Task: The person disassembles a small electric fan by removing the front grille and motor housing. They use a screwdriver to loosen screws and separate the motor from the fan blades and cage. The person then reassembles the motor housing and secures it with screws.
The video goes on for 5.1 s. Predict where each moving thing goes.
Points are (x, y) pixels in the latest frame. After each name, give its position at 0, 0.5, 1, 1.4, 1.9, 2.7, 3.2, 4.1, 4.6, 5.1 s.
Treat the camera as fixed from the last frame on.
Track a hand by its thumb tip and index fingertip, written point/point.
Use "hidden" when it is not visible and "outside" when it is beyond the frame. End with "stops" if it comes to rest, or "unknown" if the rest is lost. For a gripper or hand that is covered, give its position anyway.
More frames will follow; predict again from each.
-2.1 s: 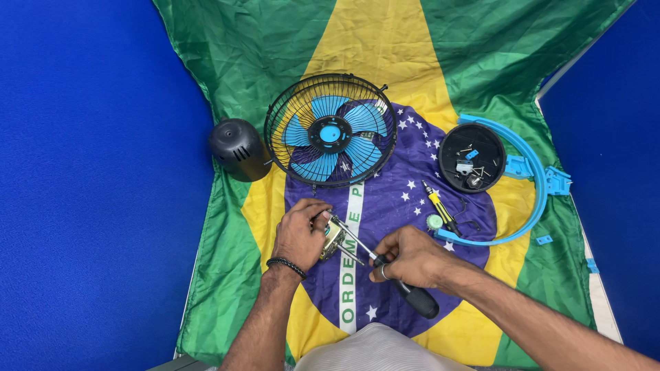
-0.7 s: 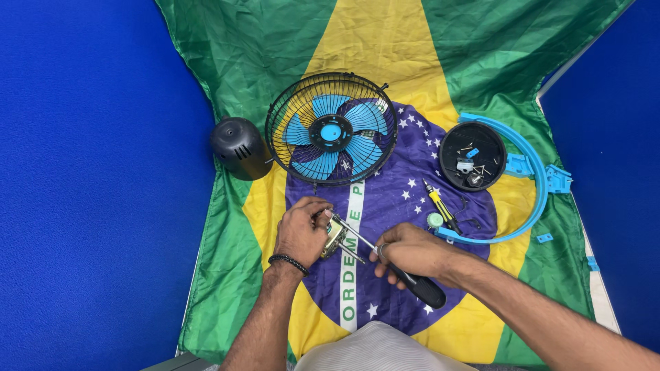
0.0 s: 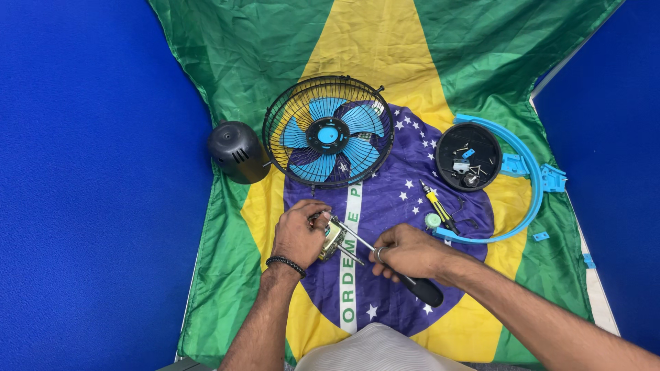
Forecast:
left hand: (326, 215)/(329, 210) (326, 215)/(327, 209) (318, 213)/(323, 212) (324, 211)/(323, 208) (328, 207)/(318, 214) stops
right hand: (376, 252)/(371, 261) (366, 269)/(376, 259) (379, 254)/(371, 263) (370, 272)/(374, 260) (368, 271)/(372, 261) (369, 268)/(374, 263) (366, 266)/(372, 264) (366, 270)/(371, 268) stops

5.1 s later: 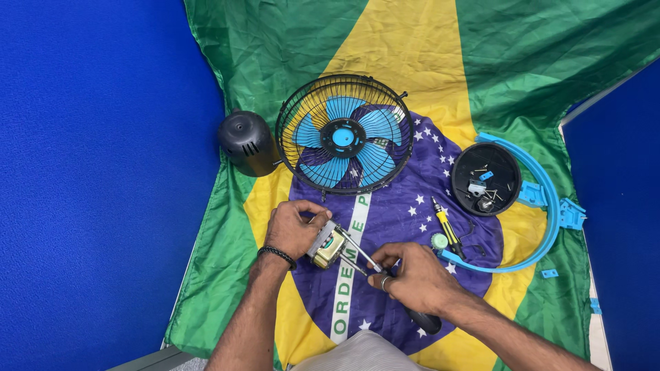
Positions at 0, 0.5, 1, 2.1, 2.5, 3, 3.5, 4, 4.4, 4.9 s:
black-handled screwdriver: (387, 276) (388, 275) (396, 277) (410, 270) (413, 275) (421, 278) (425, 267) (422, 271) (422, 271) (434, 276)
metal fan motor: (327, 245) (327, 245) (329, 244) (305, 240) (305, 240) (305, 240) (305, 240) (305, 240) (305, 240) (321, 245)
small motor screw: (337, 228) (337, 228) (337, 228) (358, 219) (364, 223) (352, 223) hidden hidden hidden hidden
left hand: (328, 216)/(324, 215) (328, 214)/(321, 215) (330, 213)/(323, 216) (365, 206)/(363, 213) (364, 219)/(365, 220) (364, 228)/(365, 221) (367, 223)/(366, 220) (358, 217)/(358, 214) (351, 207)/(350, 201) (294, 211)/(294, 204)
right hand: (373, 283)/(374, 271) (371, 281)/(376, 267) (385, 282)/(383, 277) (402, 270)/(392, 269) (405, 273)/(393, 271) (409, 271)/(401, 274) (413, 269)/(415, 255) (415, 280)/(420, 257) (410, 274)/(419, 248) (350, 274)/(351, 277)

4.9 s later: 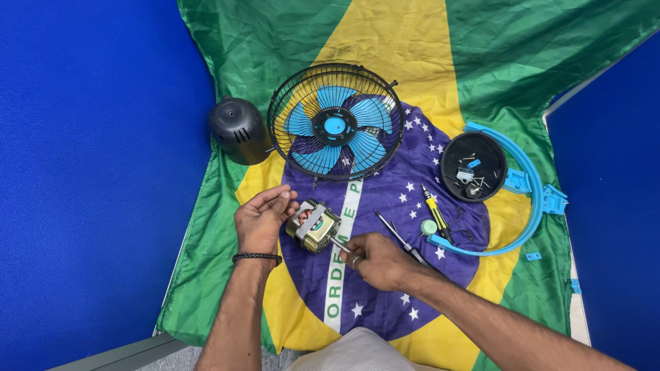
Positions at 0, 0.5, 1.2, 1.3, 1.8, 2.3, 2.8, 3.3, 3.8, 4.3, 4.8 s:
metal fan motor: (312, 226) (301, 216) (295, 221) (297, 222) (310, 219) stops
left hand: (286, 194)/(287, 187) (285, 183)/(285, 176) (293, 171)/(293, 165) (295, 170)/(294, 164) (343, 169)/(341, 163) (396, 219)/(396, 215) (391, 225)/(387, 228) (387, 221)/(385, 220) (413, 199)/(413, 197) (480, 182)/(480, 176) (487, 179)/(494, 169)
right hand: (342, 255)/(343, 259) (311, 213)/(313, 235) (290, 221)/(301, 229) (306, 228)/(314, 235) (423, 236)/(415, 239) (440, 245)/(435, 237) (409, 234)/(414, 233) (404, 235)/(406, 227) (429, 213)/(437, 207) (490, 196)/(501, 193) (502, 187)/(510, 183)

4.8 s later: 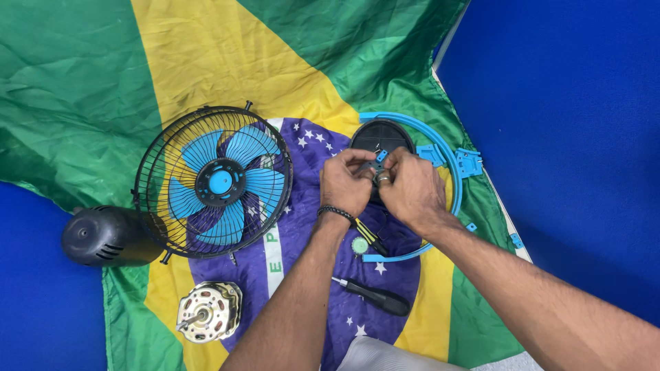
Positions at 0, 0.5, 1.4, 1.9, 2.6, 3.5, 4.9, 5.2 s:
black-handled screwdriver: (358, 289) (354, 296) (306, 302) (282, 325) (302, 320) (290, 328) (304, 323) (310, 318)
metal fan motor: (209, 311) (209, 311) (209, 309) (210, 309) (240, 290) (237, 289) (242, 290) (246, 288)
left hand: (369, 170)/(371, 157) (311, 233)/(314, 226) (194, 277)/(202, 295) (200, 283)/(209, 289) (225, 283)/(218, 261) (221, 285)/(209, 262) (237, 280)/(225, 259) (244, 280)/(237, 260)
right hand: (384, 174)/(390, 166) (328, 287)/(346, 264) (294, 305)/(296, 294) (272, 322)/(277, 315) (283, 312)/(287, 305) (266, 304)/(274, 319) (301, 328)/(309, 317) (305, 309)/(313, 320)

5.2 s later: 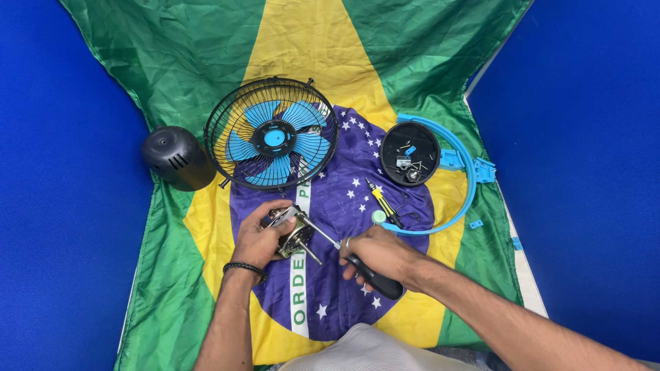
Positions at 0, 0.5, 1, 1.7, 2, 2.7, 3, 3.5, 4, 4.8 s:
black-handled screwdriver: (350, 257) (350, 254) (347, 260) (346, 261) (351, 259) (355, 257) (358, 253) (360, 246) stops
left hand: (294, 221)/(291, 205) (296, 217)/(295, 204) (297, 218)/(296, 203) (297, 223)/(293, 206) (299, 225)/(293, 207) (300, 223)/(288, 212) (301, 223)/(286, 210) (291, 215)/(288, 211) (288, 216)/(287, 214) (289, 208)/(278, 216)
right hand: (345, 251)/(347, 265) (345, 267)/(346, 258) (345, 269)/(346, 253) (344, 263)/(339, 258) (342, 273)/(340, 265) (345, 253)/(342, 263) (343, 267)/(347, 252) (353, 240)/(348, 253) (353, 259)/(350, 251) (349, 244)/(348, 248)

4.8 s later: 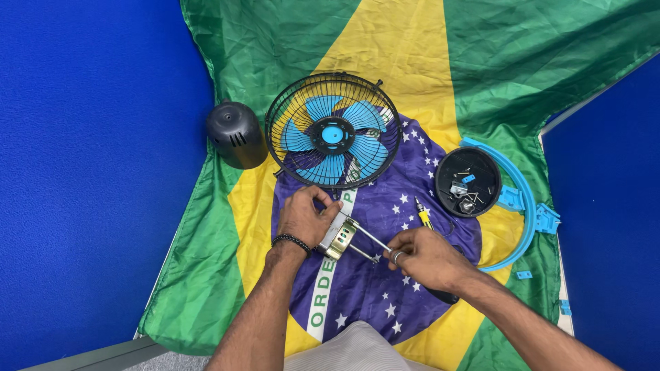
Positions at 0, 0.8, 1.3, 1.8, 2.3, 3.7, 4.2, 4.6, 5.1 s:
black-handled screwdriver: (403, 260) (404, 260) (404, 259) (405, 259) (404, 258) (409, 261) (417, 261) (422, 258) (440, 264)
small motor screw: (352, 222) (352, 222) (352, 222) (352, 222) (352, 222) (352, 222) (365, 219) (372, 211) (392, 213)
left hand: (341, 206)/(327, 211) (333, 217)/(335, 210) (336, 207)/(328, 208) (341, 210)/(332, 210) (329, 219)/(327, 215) (328, 205)/(320, 203) (336, 196)/(329, 190) (383, 202)/(380, 202) (394, 207)/(393, 208)
right hand: (393, 255)/(389, 259) (388, 255)/(388, 259) (387, 255)/(387, 259) (388, 256)/(387, 259) (390, 253)/(387, 258) (398, 258)/(393, 260) (409, 256)/(400, 260) (415, 253)/(405, 257) (434, 258)/(423, 263)

